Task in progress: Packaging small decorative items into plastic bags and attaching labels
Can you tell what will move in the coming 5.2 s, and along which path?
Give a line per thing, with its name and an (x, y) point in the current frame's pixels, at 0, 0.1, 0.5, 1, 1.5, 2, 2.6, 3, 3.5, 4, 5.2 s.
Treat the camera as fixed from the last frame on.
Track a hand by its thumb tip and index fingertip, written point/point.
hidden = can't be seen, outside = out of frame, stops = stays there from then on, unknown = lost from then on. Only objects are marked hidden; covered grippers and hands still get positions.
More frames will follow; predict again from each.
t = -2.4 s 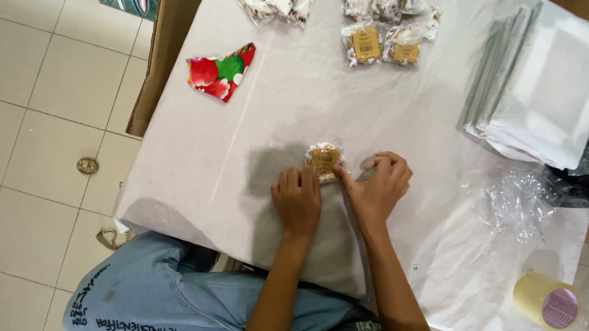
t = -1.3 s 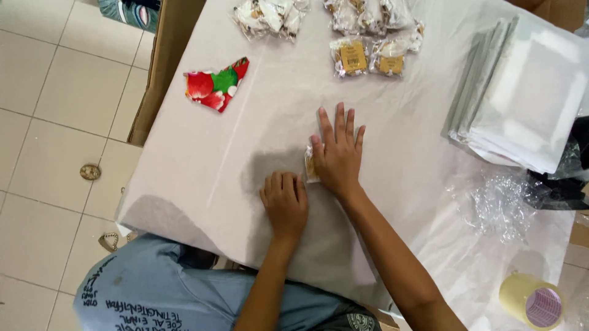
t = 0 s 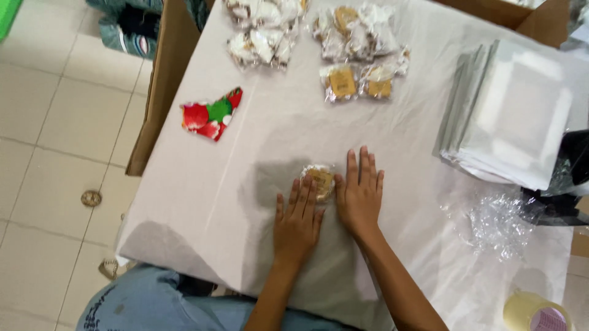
clear bag of white ornament with tan label: (340, 82) (340, 82) (340, 82) (336, 83) (331, 93) (326, 86) stops
left hand: (324, 210)/(316, 182) (325, 211)/(315, 183) (285, 211)/(269, 185) (312, 112)/(310, 100) (316, 84)/(319, 77) (311, 83)/(315, 79) (311, 81)/(315, 76) (310, 84)/(315, 77) (314, 87)/(316, 77) (317, 90)/(317, 76) (324, 102)/(322, 96)
right hand: (336, 174)/(351, 151) (345, 168)/(354, 151) (363, 86)/(379, 60) (348, 73)/(346, 68) (344, 82)/(344, 77) (337, 79)/(335, 65) (338, 81)/(336, 79) (338, 88)/(334, 82) (338, 89)/(335, 85) (328, 86)/(329, 68) (328, 85)/(330, 85)

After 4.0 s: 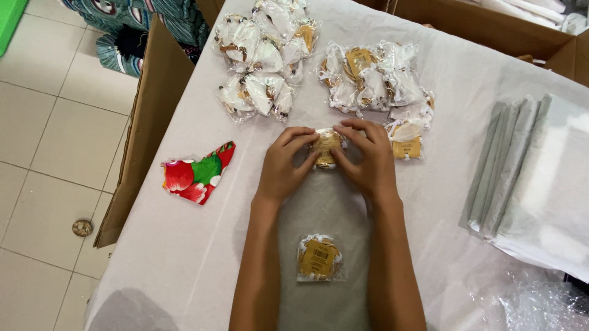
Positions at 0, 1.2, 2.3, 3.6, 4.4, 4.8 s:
clear bag of white ornament with tan label: (328, 148) (325, 144) (322, 142) (316, 144) stops
left hand: (319, 151)/(319, 135) (328, 163)/(325, 154) (316, 161)/(315, 154) (309, 148)/(309, 132) (302, 143)/(301, 125) (317, 152)/(301, 119)
right hand: (332, 147)/(333, 127) (332, 143)/(335, 143) (348, 156)/(334, 157) (340, 160)/(327, 159) (339, 156)/(323, 152) (360, 141)/(348, 136)

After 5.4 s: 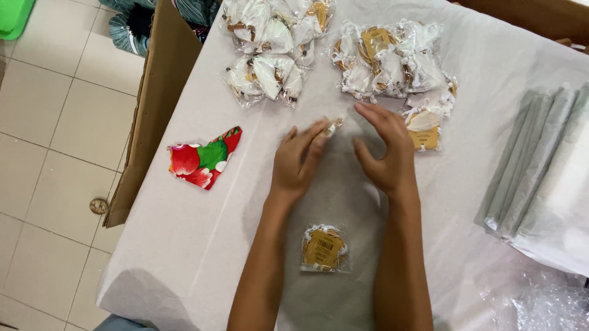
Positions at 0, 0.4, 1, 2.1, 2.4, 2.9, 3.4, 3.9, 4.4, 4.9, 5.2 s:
clear bag of white ornament with tan label: (329, 129) (327, 141) (325, 147) (326, 147) (324, 133) (325, 115) (329, 123) (329, 131) (325, 134) (327, 138) (350, 125)
left hand: (322, 138)/(327, 122) (329, 139)/(326, 134) (331, 151)/(324, 144) (306, 131)/(302, 125) (297, 127)/(290, 109) (302, 130)/(295, 130) (314, 136)/(302, 131) (306, 136)/(298, 135) (321, 132)/(315, 124) (304, 130)/(305, 127) (268, 128)/(270, 122)
right hand: (355, 139)/(355, 108) (336, 144)/(343, 125) (333, 157)/(344, 150) (352, 140)/(351, 128) (343, 144)/(346, 128) (354, 136)/(344, 128) (345, 140)/(364, 127) (354, 135)/(363, 134) (337, 142)/(347, 137) (345, 140)/(352, 138) (371, 129)/(374, 128)

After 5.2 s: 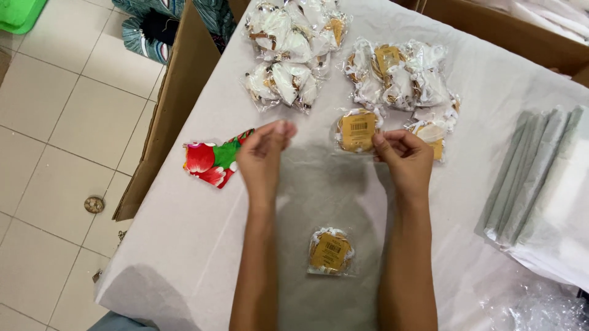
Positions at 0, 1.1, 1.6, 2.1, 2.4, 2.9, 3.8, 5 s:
clear bag of white ornament with tan label: (358, 131) (347, 128) (345, 130) (343, 126) (344, 126) (332, 137) (329, 143) (330, 148)
right hand: (377, 136)/(380, 135) (365, 134)/(371, 133) (363, 134)/(369, 133) (361, 131)/(367, 130) (361, 130)/(366, 129) (351, 138)/(356, 136) (347, 136)/(349, 141) (369, 175)/(381, 149)

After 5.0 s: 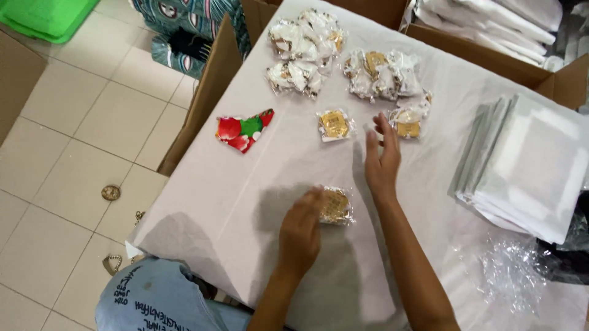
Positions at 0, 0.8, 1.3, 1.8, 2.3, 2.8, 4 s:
left hand: (316, 214)/(327, 194) (327, 225)/(328, 202) (328, 227)/(319, 217) (316, 216)/(315, 215) (335, 243)/(331, 217) (336, 250)/(336, 222) (336, 249)/(336, 223)
right hand: (367, 137)/(375, 119) (342, 223)/(352, 207) (341, 224)/(345, 224) (338, 217)/(344, 219) (371, 215)/(374, 208) outside outside

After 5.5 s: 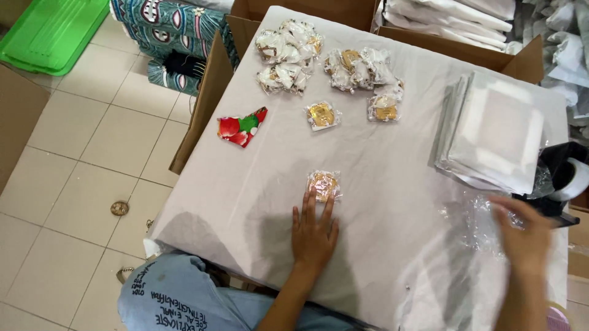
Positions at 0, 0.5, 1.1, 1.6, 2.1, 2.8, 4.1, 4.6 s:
clear bag of white ornament with tan label: (323, 186) (323, 186) (320, 186) (322, 185) (318, 184) (319, 177) (374, 86) (374, 86)
clear bag of white ornament with tan label: (322, 115) (322, 115) (322, 115) (322, 115) (322, 115) (322, 115) (320, 134) (318, 186)
left hand: (336, 220)/(331, 197) (338, 221)/(335, 197) (338, 220)/(335, 197) (339, 220)/(335, 198) (337, 220)/(337, 198) (304, 226)/(301, 211) (304, 224)/(303, 205) (308, 209)/(292, 193)
right hand: (495, 208)/(493, 202) (332, 188)/(327, 176) (332, 193)/(330, 180) (331, 193)/(337, 177) (338, 183)/(345, 171) (326, 195)/(325, 181) (324, 148)/(322, 146) (337, 191)/(334, 191)

